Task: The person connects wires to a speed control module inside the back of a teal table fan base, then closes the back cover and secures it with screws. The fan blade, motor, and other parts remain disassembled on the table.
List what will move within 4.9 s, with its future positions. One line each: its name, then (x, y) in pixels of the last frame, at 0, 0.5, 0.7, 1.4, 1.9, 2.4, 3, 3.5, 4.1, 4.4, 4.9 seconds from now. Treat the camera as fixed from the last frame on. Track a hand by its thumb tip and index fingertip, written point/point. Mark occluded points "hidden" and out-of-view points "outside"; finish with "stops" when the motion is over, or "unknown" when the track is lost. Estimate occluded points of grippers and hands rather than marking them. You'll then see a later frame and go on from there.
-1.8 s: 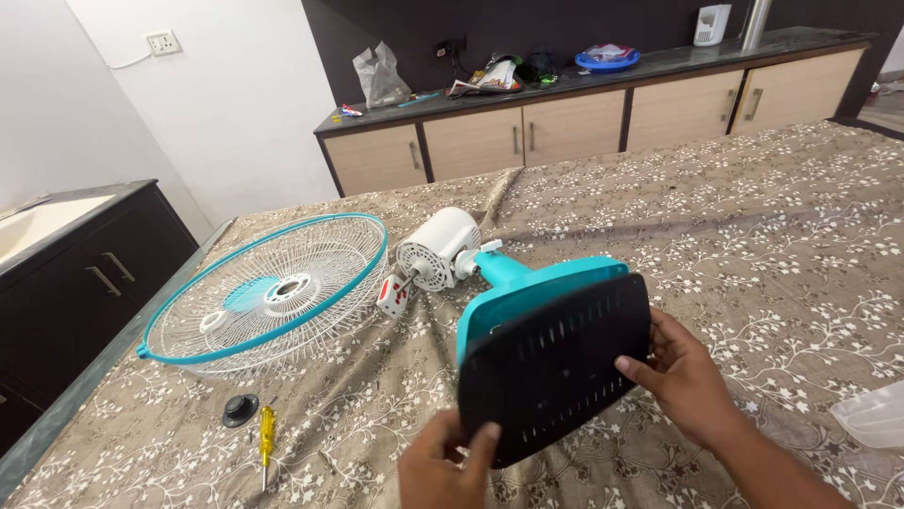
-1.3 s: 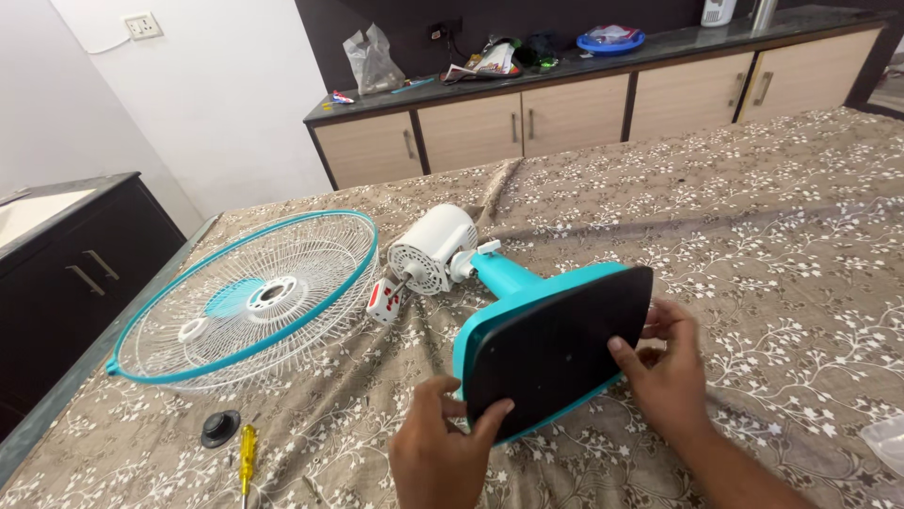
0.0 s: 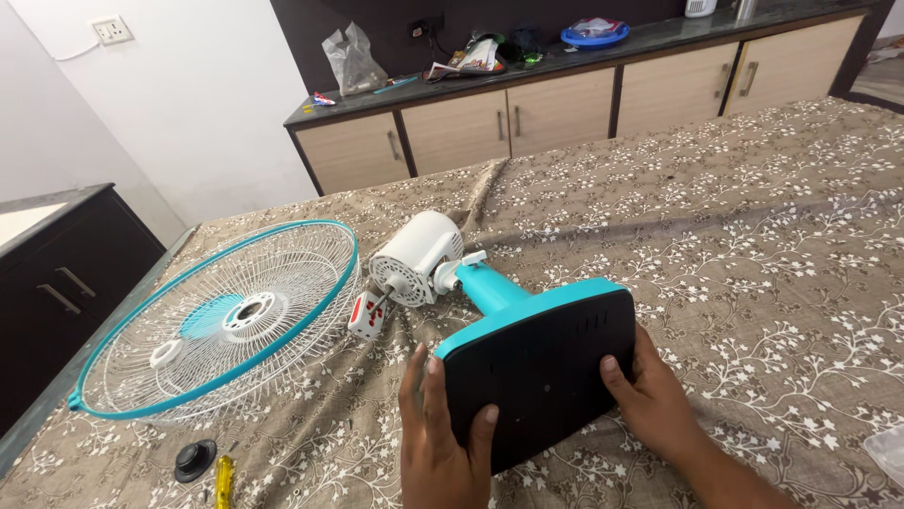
black base cover plate: (538, 378) (525, 389) (526, 390) (535, 389) (526, 385) (510, 384) (508, 390) (508, 389) (514, 386) (513, 385) (524, 387)
left hand: (489, 407)/(432, 356) (483, 401)/(400, 346) (478, 399)/(397, 341) (486, 398)/(440, 373) (486, 440)/(442, 398) (473, 436)/(429, 398) (448, 355)/(422, 346) (455, 376)/(410, 354) (467, 453)/(421, 406) (461, 451)/(422, 413) (376, 498)/(359, 451)
right hand: (603, 355)/(612, 317) (593, 370)/(592, 347) (599, 369)/(591, 356) (618, 342)/(593, 354) (582, 378)/(584, 346) (565, 392)/(574, 349) (573, 292)/(568, 302) (572, 323)/(576, 308) (568, 408)/(566, 351) (565, 404)/(570, 352) (635, 336)/(625, 313)

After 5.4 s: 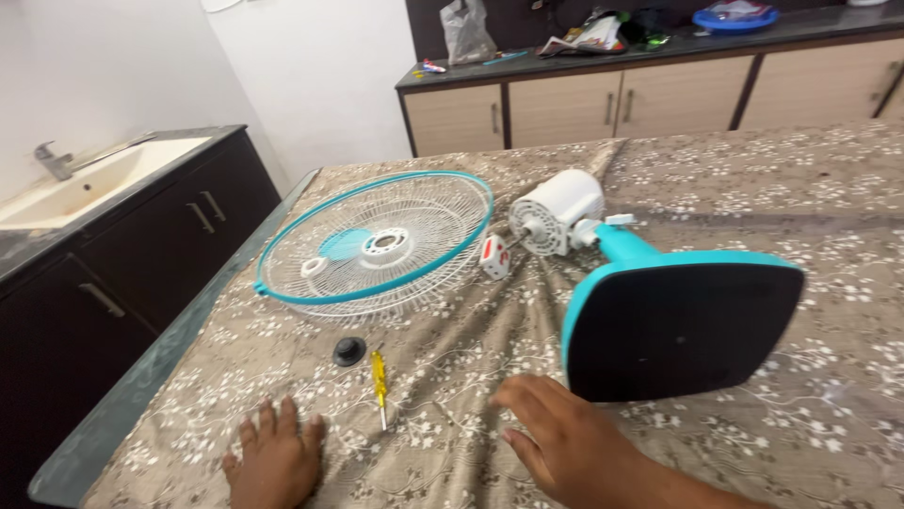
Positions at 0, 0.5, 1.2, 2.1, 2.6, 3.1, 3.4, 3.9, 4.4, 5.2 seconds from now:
teal fan stand with white motor: (627, 247) (627, 247) (627, 247) (627, 247) (627, 247) (627, 247) (627, 247) (627, 247) (627, 247) (648, 248)
left hand: (319, 416)/(283, 399) (321, 416)/(275, 401) (357, 369)/(353, 368) (367, 357)/(359, 348) (382, 333)/(376, 335) (454, 385)/(448, 383) (441, 383)/(433, 378) (432, 393)/(431, 385) (561, 432)/(552, 423) (613, 364)/(580, 329)
right hand: (503, 439)/(497, 401) (484, 366)/(472, 341) (486, 363)/(477, 358) (480, 370)/(479, 365) (478, 367)/(479, 361) (480, 366)/(481, 358) (481, 367)/(480, 360) (491, 406)/(492, 401) (636, 488)/(618, 473) (827, 312)/(817, 303)

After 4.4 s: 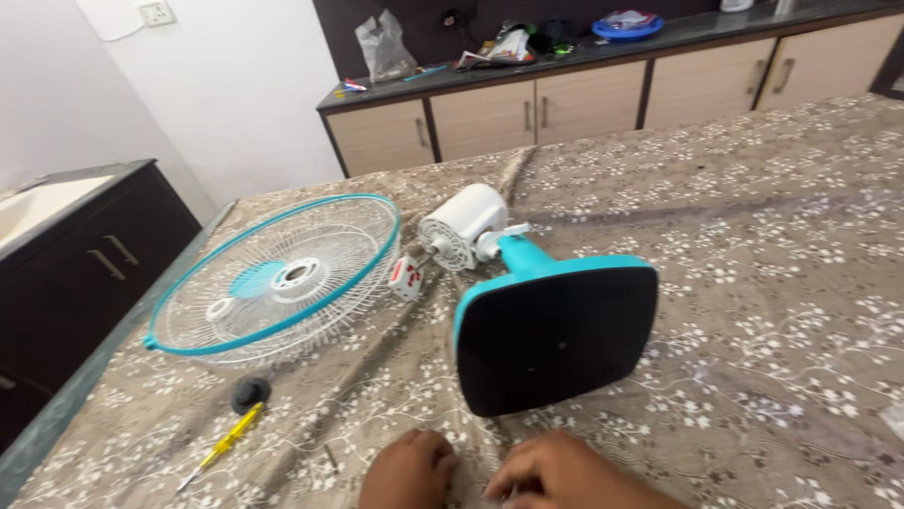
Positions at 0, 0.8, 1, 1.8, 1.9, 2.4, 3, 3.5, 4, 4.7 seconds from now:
small silver screw: hidden (658, 294) (652, 275) stops
left hand: (454, 459)/(447, 450) (496, 382)/(467, 349) (496, 380)/(464, 341) (498, 376)/(469, 341) (497, 378)/(469, 338) (494, 378)/(468, 340) (386, 359)/(423, 337) (406, 413)/(397, 412) (439, 480)/(431, 471) (472, 439)/(466, 439)
right hand: (514, 508)/(499, 495) (668, 307)/(661, 299) (660, 287)/(653, 278) (646, 281)/(631, 250) (646, 281)/(631, 253) (641, 279)/(628, 250) (689, 287)/(699, 289) (470, 480)/(462, 450) (454, 474)/(461, 462) (647, 383)/(646, 379)

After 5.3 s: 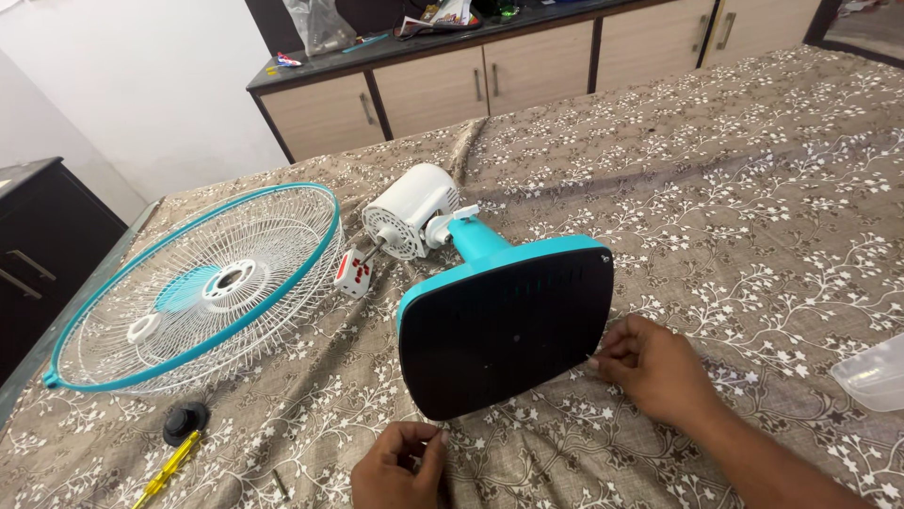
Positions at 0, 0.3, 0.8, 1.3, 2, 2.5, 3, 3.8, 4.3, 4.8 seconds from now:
teal fan stand with white motor: (480, 243) (480, 242) (481, 243) (480, 243) (480, 243) (479, 243) (480, 241) (474, 246) (472, 247) (463, 250)
left hand: (441, 435)/(431, 440) (443, 436)/(434, 434) (442, 430)/(433, 433) (442, 425)/(432, 429) (452, 407)/(427, 362) (448, 416)/(425, 367) (448, 420)/(417, 356) (439, 433)/(417, 371) (355, 466)/(342, 439) outside/(142, 499)
right hand: (594, 363)/(603, 349) (590, 361)/(590, 315) (587, 362)/(580, 328) (589, 362)/(580, 328) (588, 364)/(581, 321) (587, 366)/(579, 336) (592, 367)/(585, 341) (591, 370)/(582, 342) (583, 378)/(583, 344) (576, 361)/(579, 334)

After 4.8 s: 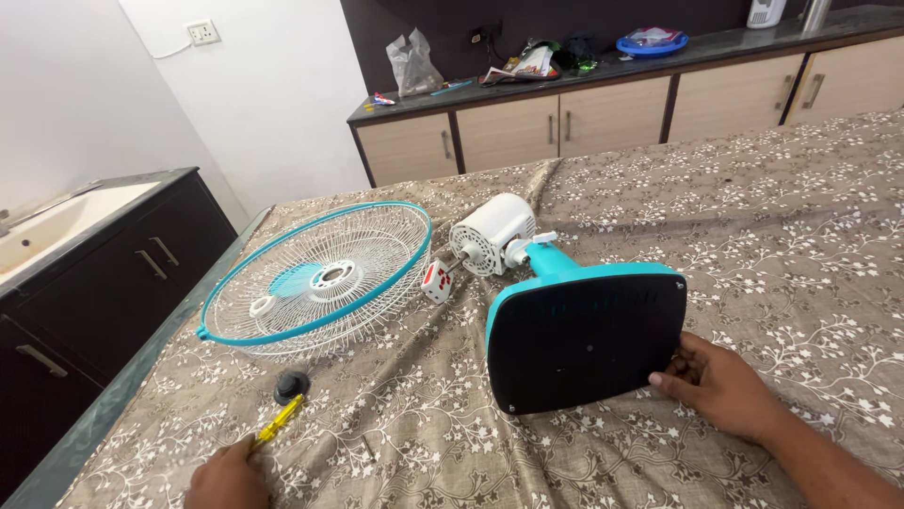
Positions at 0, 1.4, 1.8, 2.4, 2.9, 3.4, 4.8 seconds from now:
black base cover plate: (586, 344) (618, 325) (594, 328) (590, 327) (590, 328) (589, 330) (619, 324)
teal fan stand with white motor: (552, 263) (599, 247) (590, 239) (588, 239) (587, 241) (584, 243) (597, 244)
yellow screwdriver: (271, 430) (781, 352) (743, 341) (742, 333) (718, 318) (731, 318) (739, 320)
left hand: (260, 452)/(253, 439) (599, 340)/(585, 312) (687, 295)/(657, 239) (683, 286)/(650, 254) (680, 283)/(650, 258) (680, 281)/(649, 259) (601, 288)/(555, 233)
right hand: (648, 377)/(651, 355) (769, 353)/(768, 334) (737, 343)/(740, 311) (742, 343)/(739, 310) (736, 324)/(737, 332) (741, 318)/(755, 322) (733, 323)/(741, 312)

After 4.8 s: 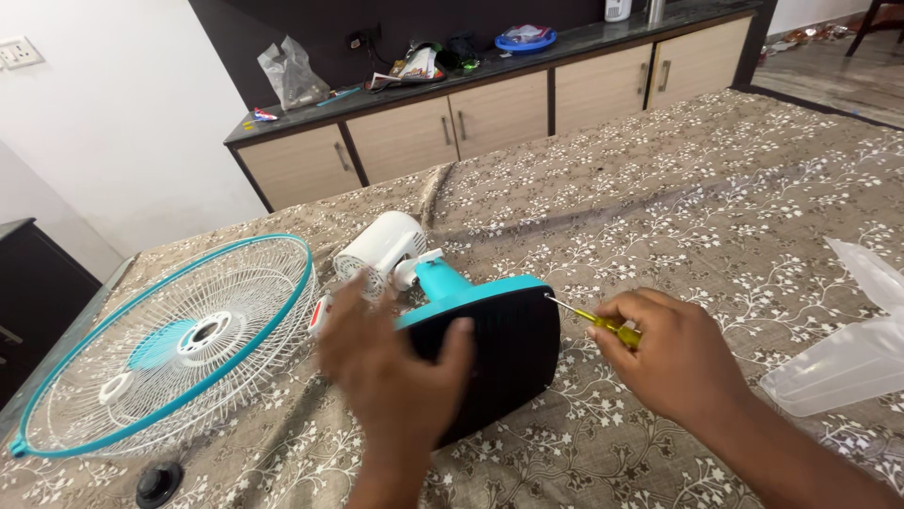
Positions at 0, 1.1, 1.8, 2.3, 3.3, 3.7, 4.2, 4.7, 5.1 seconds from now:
teal fan stand with white motor: (442, 281) (437, 282) (433, 285) (430, 284) (432, 287) (432, 291) stops
yellow screwdriver: (602, 324) (586, 307) (593, 308) (590, 306) (508, 423) (478, 491) (480, 489) (467, 489) (466, 487)
left hand: (456, 328)/(394, 279) (429, 402)/(410, 359) (429, 402)/(408, 349) (426, 407)/(408, 356) (421, 465)/(400, 401) stops
right hand: (593, 333)/(599, 319) (585, 304)/(592, 316) (574, 310)/(601, 303) (581, 304)/(597, 310) (516, 445)/(516, 441) (473, 506)/(471, 476) (470, 506)/(473, 479) (472, 489)/outside (467, 493)/outside

